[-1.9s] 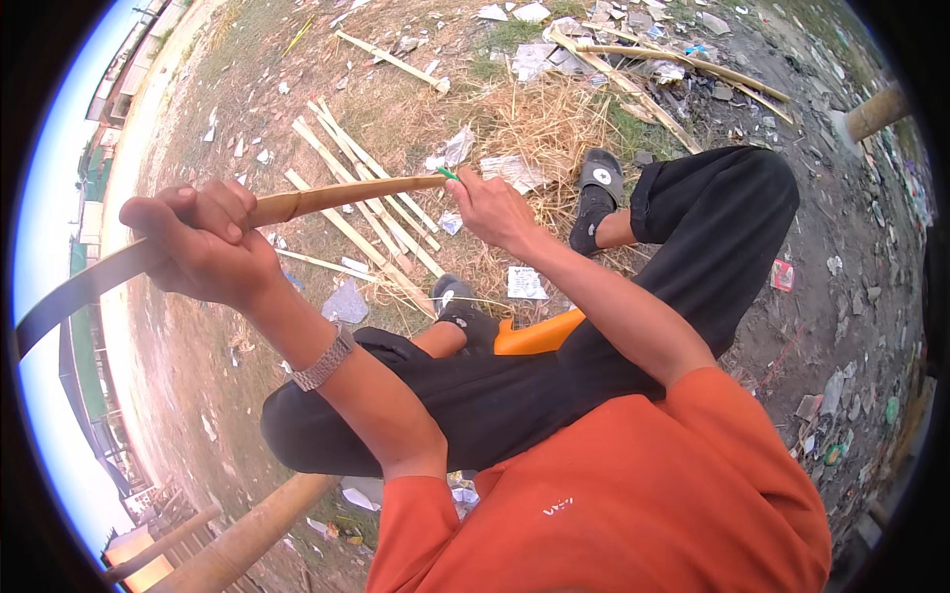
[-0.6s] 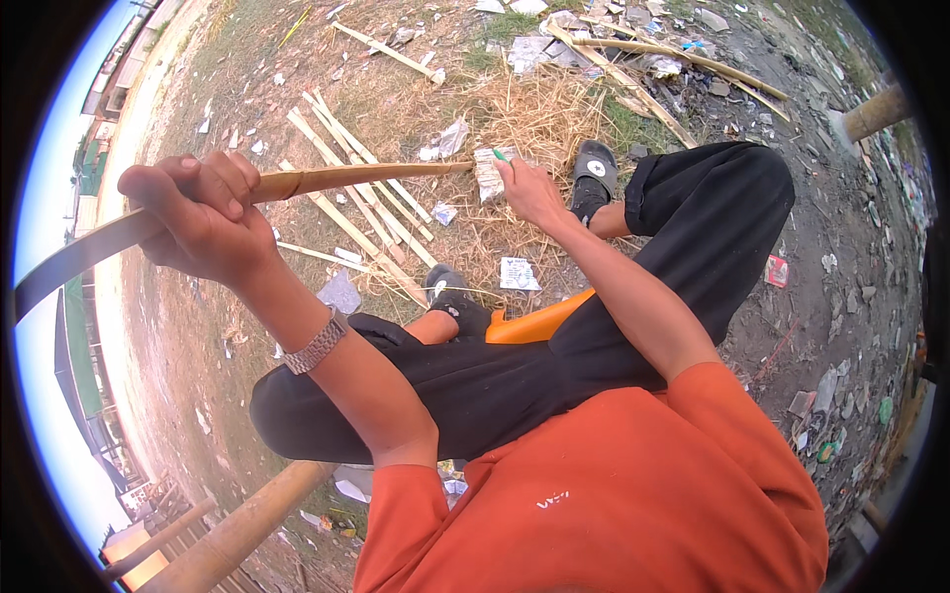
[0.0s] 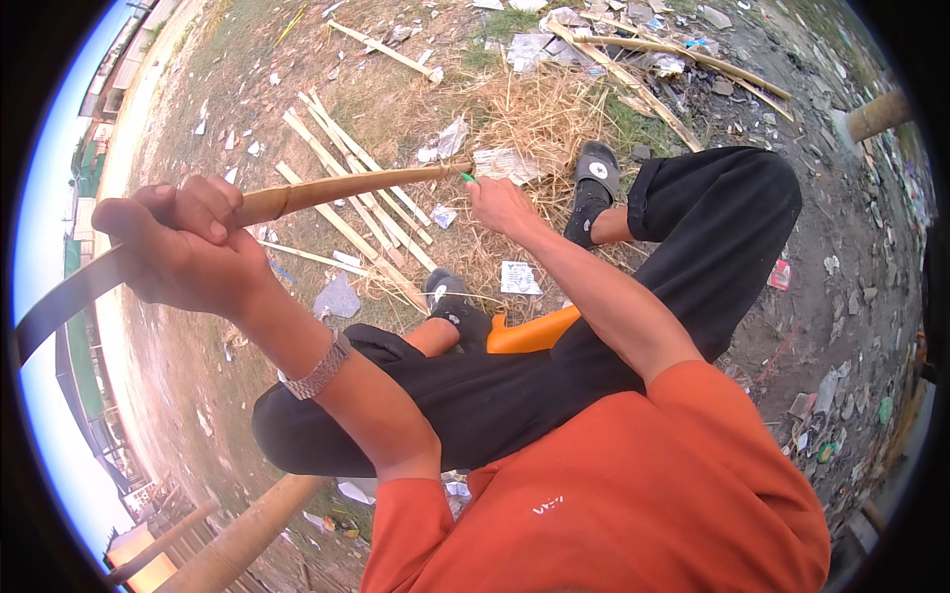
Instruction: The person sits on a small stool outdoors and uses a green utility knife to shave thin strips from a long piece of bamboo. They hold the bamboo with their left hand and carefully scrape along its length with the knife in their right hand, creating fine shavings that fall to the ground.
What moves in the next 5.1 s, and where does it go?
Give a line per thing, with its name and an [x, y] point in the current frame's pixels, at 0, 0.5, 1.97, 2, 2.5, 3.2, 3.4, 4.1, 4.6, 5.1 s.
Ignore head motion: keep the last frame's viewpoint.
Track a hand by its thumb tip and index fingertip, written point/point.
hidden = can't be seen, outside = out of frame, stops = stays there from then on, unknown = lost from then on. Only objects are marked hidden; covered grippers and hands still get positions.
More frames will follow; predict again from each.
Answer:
long bamboo strip: [288, 199] [281, 205] [294, 209] [291, 210] [282, 210] [288, 203] [283, 206] [269, 208] [277, 208] [278, 207]
green utility knife: [468, 178] [453, 182] [463, 176] [461, 178] [466, 181] [472, 174] [507, 181] [389, 202] [420, 200] [426, 196]
left hand: [96, 209]/[162, 188] [103, 226]/[163, 216] [108, 223]/[178, 222] [107, 221]/[174, 220] [101, 237]/[162, 212] [100, 218]/[168, 205] [99, 215]/[162, 200] [96, 233]/[163, 208] stops
right hand: [467, 182]/[477, 193] [456, 193]/[468, 197] [468, 175]/[482, 193] [467, 173]/[480, 193] [482, 186]/[497, 196] [480, 185]/[498, 199] [507, 186]/[524, 197] [391, 220]/[408, 223] [421, 211]/[439, 220] [427, 208]/[445, 221]

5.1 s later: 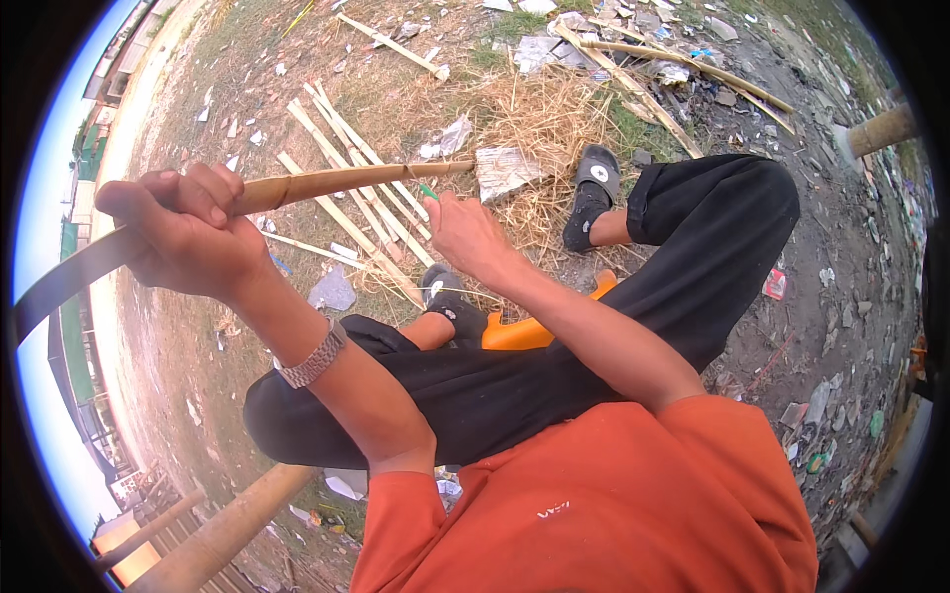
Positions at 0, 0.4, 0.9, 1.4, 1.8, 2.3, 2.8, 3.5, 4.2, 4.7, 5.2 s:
green utility knife: [427, 191] [435, 187] [447, 184] [555, 213] [356, 186] [396, 196] [400, 196] [433, 194] [421, 186] [443, 187] [468, 185]
left hand: [106, 197]/[169, 186] [104, 191]/[168, 191] [104, 191]/[169, 180] [110, 188]/[172, 176] [109, 213]/[179, 184] [110, 233]/[174, 201] [110, 231]/[180, 189] [112, 229]/[182, 188] [108, 216]/[177, 181] [110, 207]/[180, 175] [118, 201]/[186, 178]
right hand: [428, 203]/[446, 217] [441, 195]/[454, 211] [451, 194]/[462, 208] [493, 188]/[511, 197] [377, 195]/[402, 219] [393, 210]/[418, 222] [403, 208]/[426, 217] [429, 206]/[450, 217] [436, 205]/[452, 216] [454, 201]/[466, 215] [470, 189]/[483, 198]

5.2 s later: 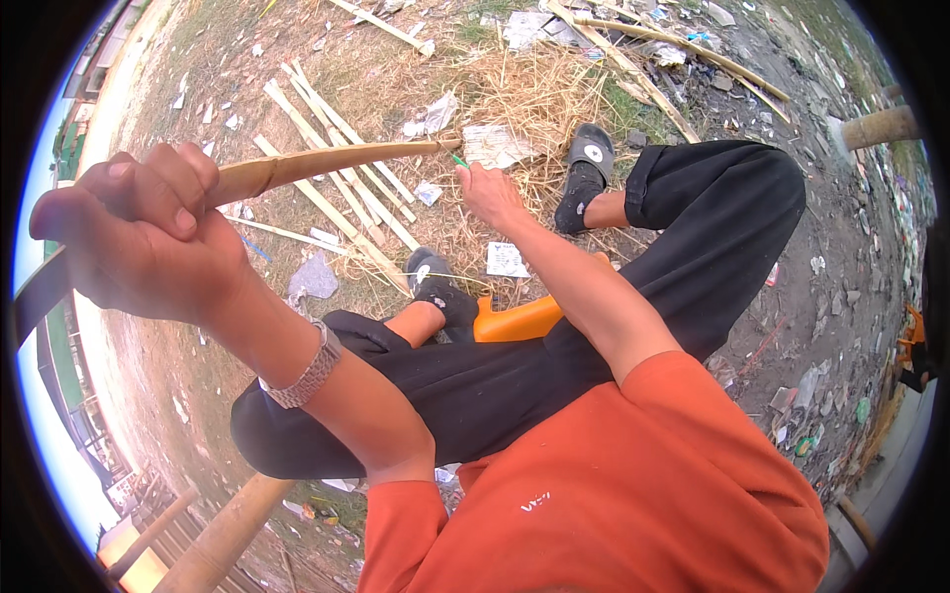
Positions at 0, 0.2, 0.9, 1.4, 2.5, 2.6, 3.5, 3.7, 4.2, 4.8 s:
long bamboo strip: [273, 172] [272, 165] [243, 178] [225, 194] [230, 197] [227, 205] [232, 197] [236, 191] [227, 200] [227, 191]
green utility knife: [459, 162] [465, 153] [461, 139] [387, 131] [388, 181] [405, 176] [412, 169] [434, 158] [450, 165] [349, 165]
left hand: [50, 212]/[131, 167] [53, 190]/[128, 154] [45, 226]/[112, 192] unknown
right hand: [460, 166]/[473, 175] [484, 162]/[498, 168] [459, 146]/[476, 157] [396, 146]/[406, 151] [386, 201]/[402, 203] [400, 190]/[419, 196] [423, 182]/[435, 188] [435, 171]/[445, 179] [451, 176]/[464, 176] [365, 177]/[384, 186]

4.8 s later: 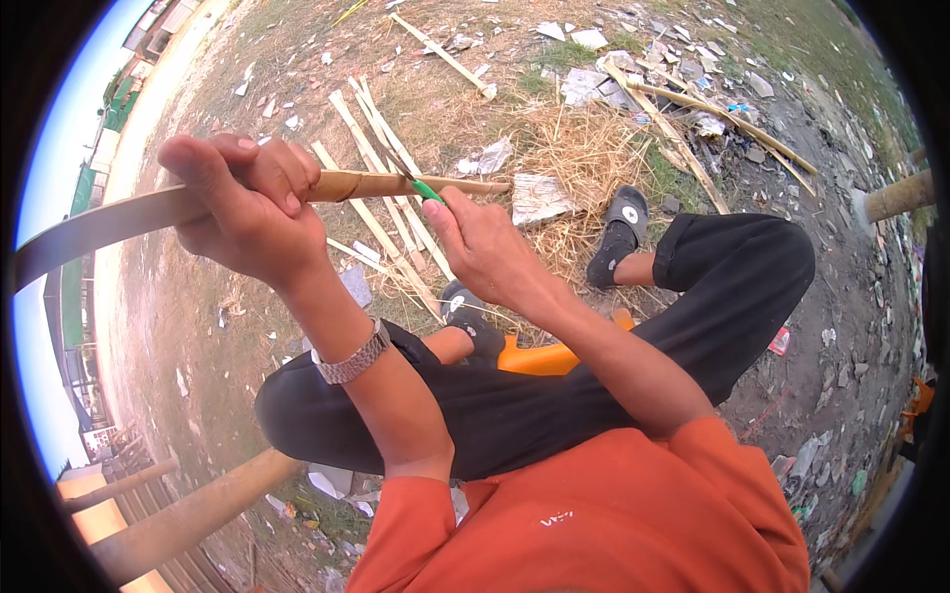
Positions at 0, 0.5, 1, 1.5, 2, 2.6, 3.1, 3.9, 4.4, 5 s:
long bamboo strip: [353, 185] [340, 197] [339, 191] [341, 188] [338, 189] [342, 184] [320, 185] [351, 194] [373, 198] [391, 264]
green utility knife: [425, 191] [440, 212] [467, 209] [462, 205] [465, 208] [507, 208] [526, 175] [443, 220] [429, 235] [446, 257]
left hand: [161, 166]/[243, 157] [159, 178]/[232, 168] [160, 169]/[232, 169] [161, 181]/[227, 170] [156, 183]/[221, 170] [157, 175]/[225, 165] [126, 272]/[200, 137] [144, 193]/[181, 166] [146, 266]/[245, 200] [222, 477]/[309, 388]
right hand: [438, 205]/[450, 216] [447, 228]/[464, 233] [464, 224]/[476, 232] [466, 214]/[475, 222] [473, 219]/[480, 226] [506, 217]/[517, 220] [528, 187]/[540, 183] [454, 250]/[461, 240] [433, 261]/[449, 259] [462, 265]/[471, 288]

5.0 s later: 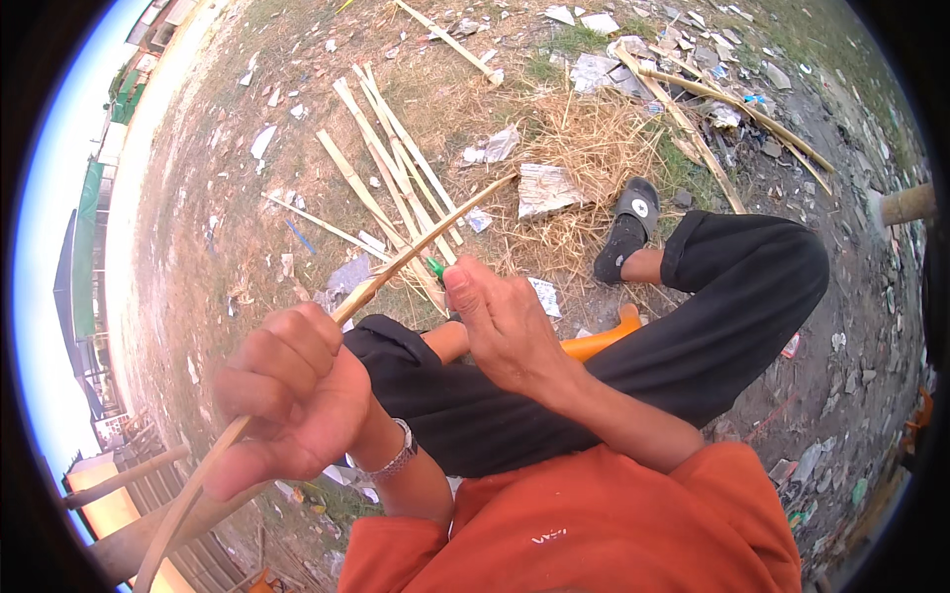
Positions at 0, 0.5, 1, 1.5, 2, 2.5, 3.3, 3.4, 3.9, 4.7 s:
long bamboo strip: [365, 291] [378, 301] [353, 274] [358, 266] [366, 211] [369, 235] [377, 249] [382, 250] [368, 248] [414, 172]
green utility knife: [435, 267] [436, 293] [428, 235] [551, 217] [420, 229] [473, 234] [444, 244] [445, 246] [453, 232] [512, 197]
left hand: [214, 500]/[290, 415] [239, 524]/[304, 430] [176, 339]/[269, 365] [181, 218]/[226, 242] [162, 176]/[248, 166] [165, 338]/[270, 285] [184, 362]/[283, 301] [188, 357]/[288, 297] [178, 340]/[271, 295] [168, 279]/[297, 209]
right hand: [450, 278]/[463, 297] [447, 294]/[475, 312] [440, 247]/[466, 267] [551, 215]/[550, 235] [437, 250]/[453, 267] [471, 247]/[487, 261] [456, 262]/[473, 276] [461, 260]/[477, 274] [473, 243]/[485, 259] [516, 199]/[524, 218]

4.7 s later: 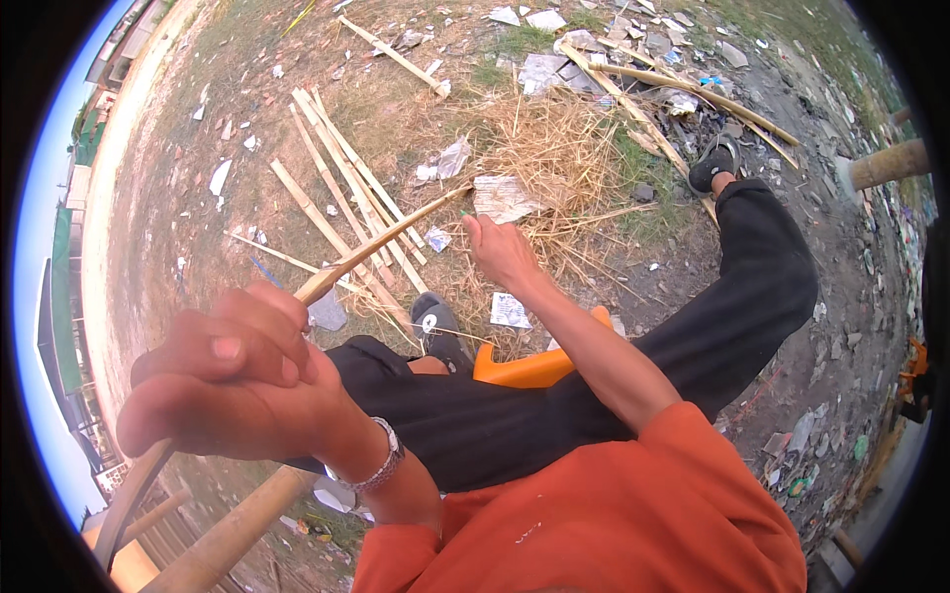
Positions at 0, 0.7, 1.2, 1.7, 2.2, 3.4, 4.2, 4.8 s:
long bamboo strip: [327, 279] [302, 306] [309, 310] [329, 306] [333, 302] [318, 327] [317, 321] [321, 318]
green utility knife: [466, 218] [430, 243] [433, 241] [447, 231] [530, 233] [430, 237] [399, 274] [404, 277]
left hand: [138, 438]/[224, 343] [129, 439]/[201, 370] [129, 438]/[208, 366] [144, 456]/[221, 381] [145, 466]/[224, 384] [125, 413]/[219, 366] [128, 436]/[216, 368] [126, 430]/[215, 359]
right hand: [470, 220]/[482, 236] [431, 252]/[445, 275] [440, 245]/[453, 263] [454, 231]/[463, 251] [523, 227]/[536, 248] [442, 248]/[450, 277] [401, 294]/[421, 310] [406, 296]/[426, 314]

